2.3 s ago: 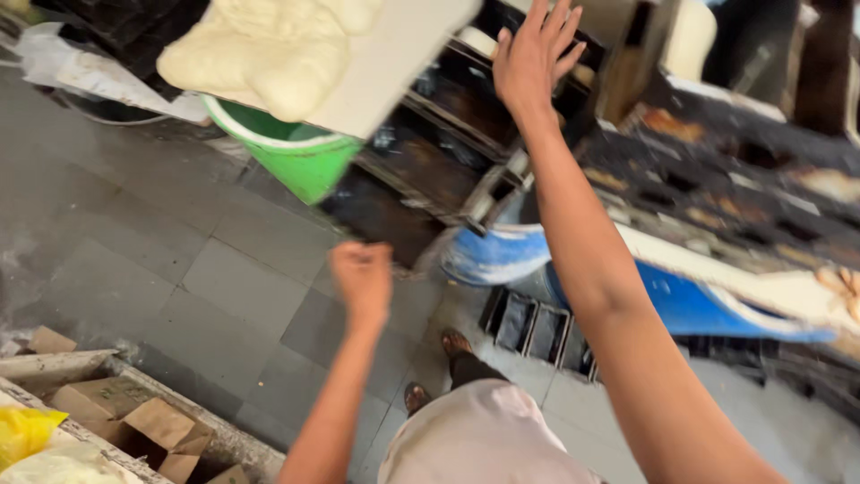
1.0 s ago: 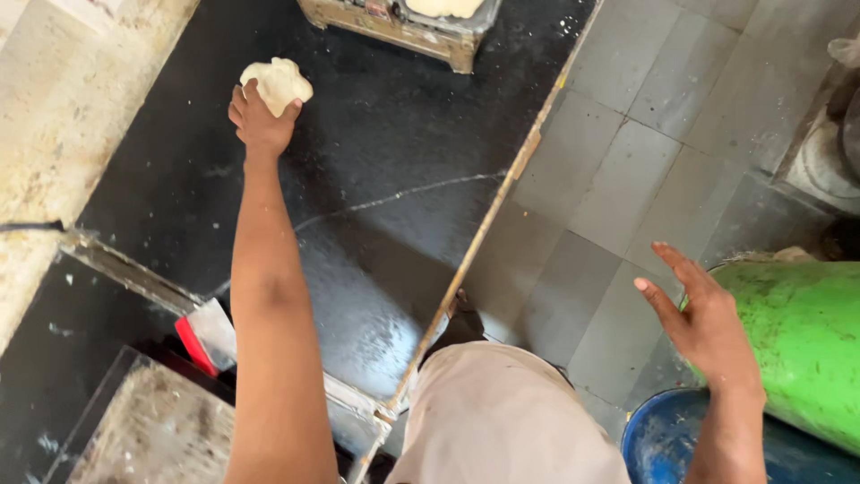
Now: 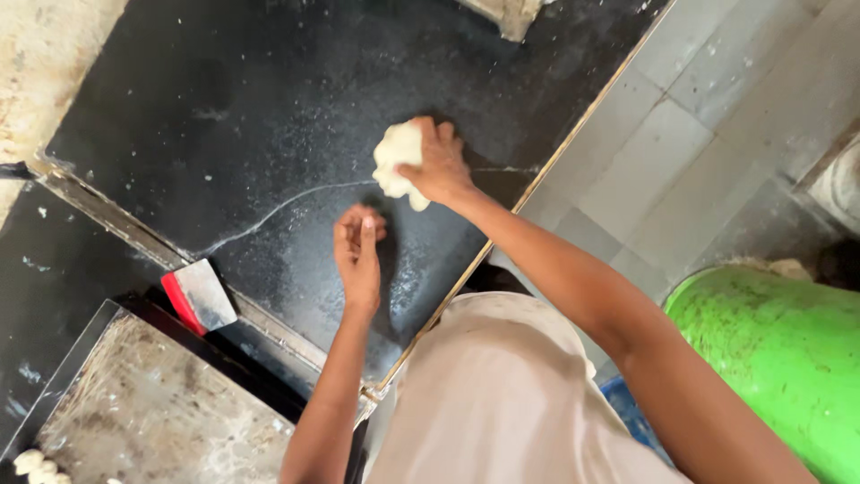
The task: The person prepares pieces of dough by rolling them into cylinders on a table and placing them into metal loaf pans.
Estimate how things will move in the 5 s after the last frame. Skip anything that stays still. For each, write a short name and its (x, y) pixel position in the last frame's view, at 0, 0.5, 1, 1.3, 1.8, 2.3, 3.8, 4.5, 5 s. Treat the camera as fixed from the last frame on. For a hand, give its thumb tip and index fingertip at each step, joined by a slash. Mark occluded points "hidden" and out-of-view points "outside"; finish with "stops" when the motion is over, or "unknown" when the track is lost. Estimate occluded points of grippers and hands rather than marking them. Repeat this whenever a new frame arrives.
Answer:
piece of pale dough: (402, 163) (439, 179) (443, 151) (435, 175) (418, 112) (474, 25) (420, 184) (406, 171) (418, 152)
left hand: (367, 216)/(356, 204) (410, 178)/(417, 156) (345, 133)/(369, 90) (367, 162)/(305, 127) (358, 149)/(316, 118) (353, 149)/(323, 127) (360, 117)/(336, 83) (406, 177)/(411, 144) (452, 236)/(412, 137)
right hand: (399, 169)/(406, 119) (434, 128)/(438, 123) (478, 80)/(465, 68) (441, 233)/(434, 194) (418, 108)/(426, 80) (466, 112)/(483, 68) (388, 94)/(407, 57) (431, 152)/(422, 113) (416, 181)/(423, 129)

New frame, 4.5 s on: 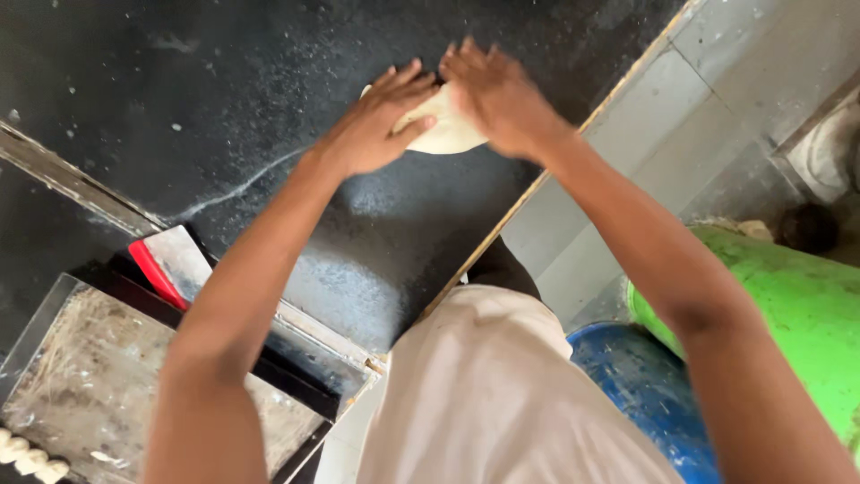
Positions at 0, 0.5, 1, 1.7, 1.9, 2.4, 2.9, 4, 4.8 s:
piece of pale dough: (430, 120) (444, 99) (418, 101) (408, 119) (415, 123) (419, 124) (453, 65) (434, 105) (448, 83)
left hand: (429, 127)/(436, 89) (466, 198)/(438, 81) (418, 36)/(389, 0) (366, 64)/(347, 21) (282, 124)/(238, 88) (409, 151)/(372, 105) (436, 0)/outside (445, 47)/outside (451, 143)/(447, 111)
right hand: (458, 102)/(453, 54) (436, 132)/(452, 73) unknown

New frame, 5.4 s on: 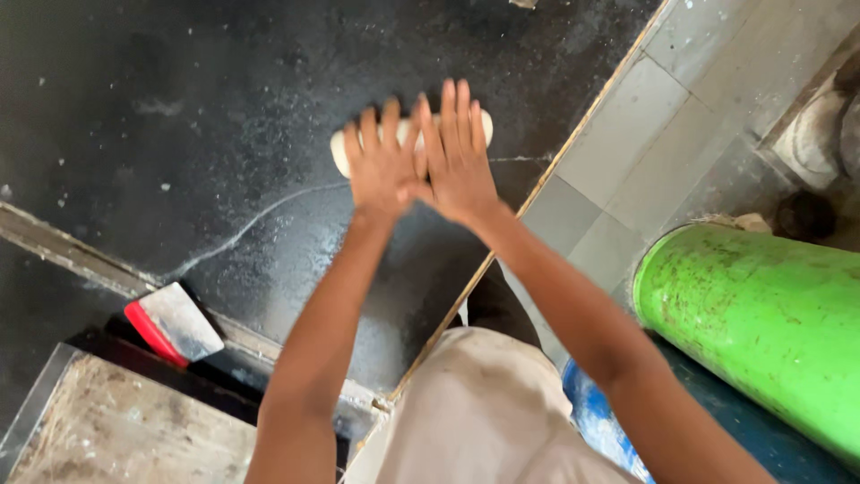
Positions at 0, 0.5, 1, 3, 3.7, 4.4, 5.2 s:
piece of pale dough: (411, 140) (404, 163) (400, 81) (369, 32) (390, 135) outside outside
left hand: (425, 154)/(417, 105) (416, 200)/(402, 159) (401, 7)/(394, 8) (387, 26)/outside (346, 163)/(300, 143) outside outside
right hand: (396, 190)/(431, 104) (416, 264)/(446, 161) (390, 5)/outside (361, 16)/outside (453, 134)/(478, 121) outside outside

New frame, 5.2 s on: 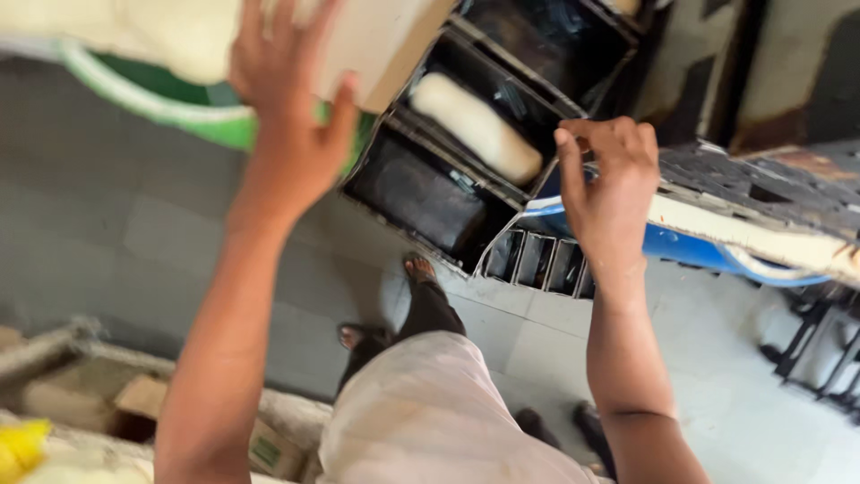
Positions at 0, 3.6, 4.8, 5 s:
left hand: (354, 89)/(336, 24) outside outside outside
right hand: (563, 134)/(566, 126) outside outside outside

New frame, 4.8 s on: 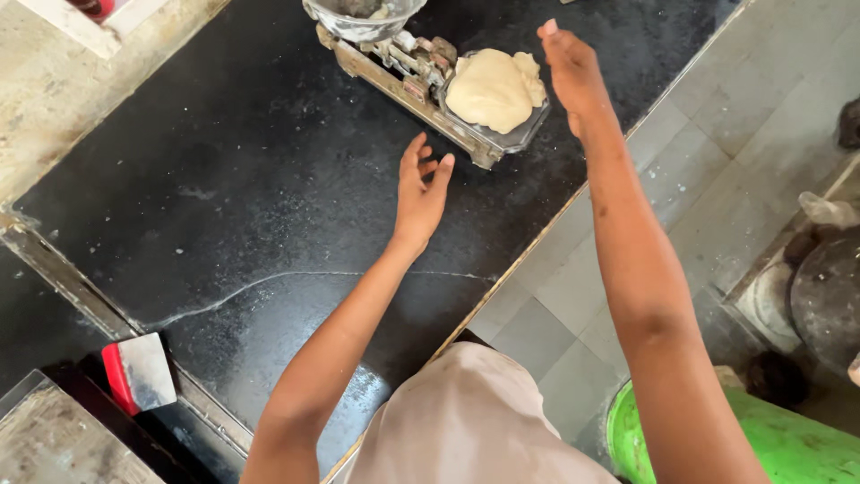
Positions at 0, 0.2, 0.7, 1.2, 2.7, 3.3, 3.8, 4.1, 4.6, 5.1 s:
piece of pale dough: (494, 89) (494, 89) (494, 89) (504, 85) (335, 244) (364, 241) (415, 181) (396, 177) (368, 183) (359, 211)
left hand: (452, 159)/(425, 134) (449, 155)/(424, 133) (450, 170)/(426, 146) (433, 199)/(414, 172) (324, 237)/(329, 226) (354, 213)/(366, 216) (322, 244)/(291, 221) (331, 245)/(302, 221) (313, 233)/(294, 212) (316, 156)/(274, 137)
right hand: (549, 26)/(536, 41) (542, 35)/(530, 45) (514, 56)/(527, 29) (480, 117)/(486, 40) (355, 234)/(358, 191) (379, 203)/(389, 187) (375, 254)/(368, 233) (381, 152)/(385, 126) (369, 175)/(393, 126) (341, 106)/(340, 86)

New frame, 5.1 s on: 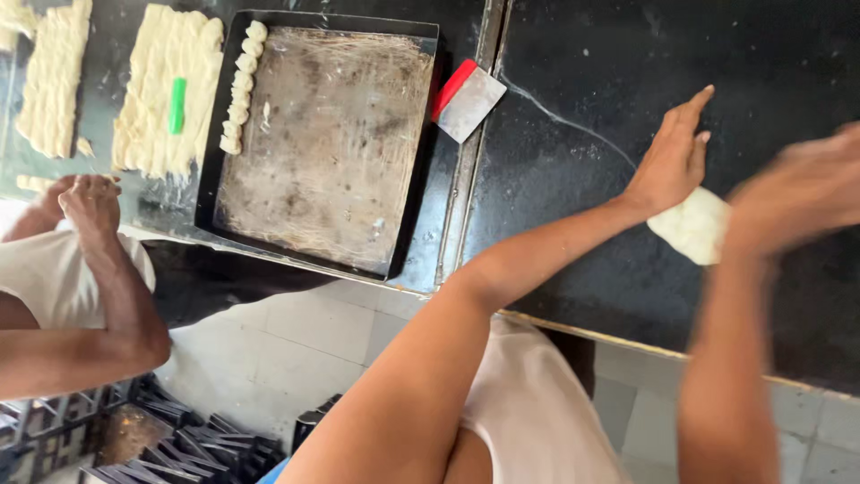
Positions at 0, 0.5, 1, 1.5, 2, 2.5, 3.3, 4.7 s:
piece of pale dough: (691, 223) (626, 202) (631, 236) (649, 191) (639, 207) (648, 185) (650, 258) (636, 227)
left hand: (707, 137)/(707, 87) (675, 170)/(703, 135) (585, 297)/(622, 242) (600, 259)/(646, 174) (647, 218)/(660, 183) unknown
right hand: (829, 143)/(854, 126) (697, 154)/(717, 138) (593, 287)/(625, 250) (625, 209)/(667, 168) (672, 214)/(713, 187) (711, 134)/(745, 115) (727, 318)/(748, 315) (704, 193)/(723, 176)

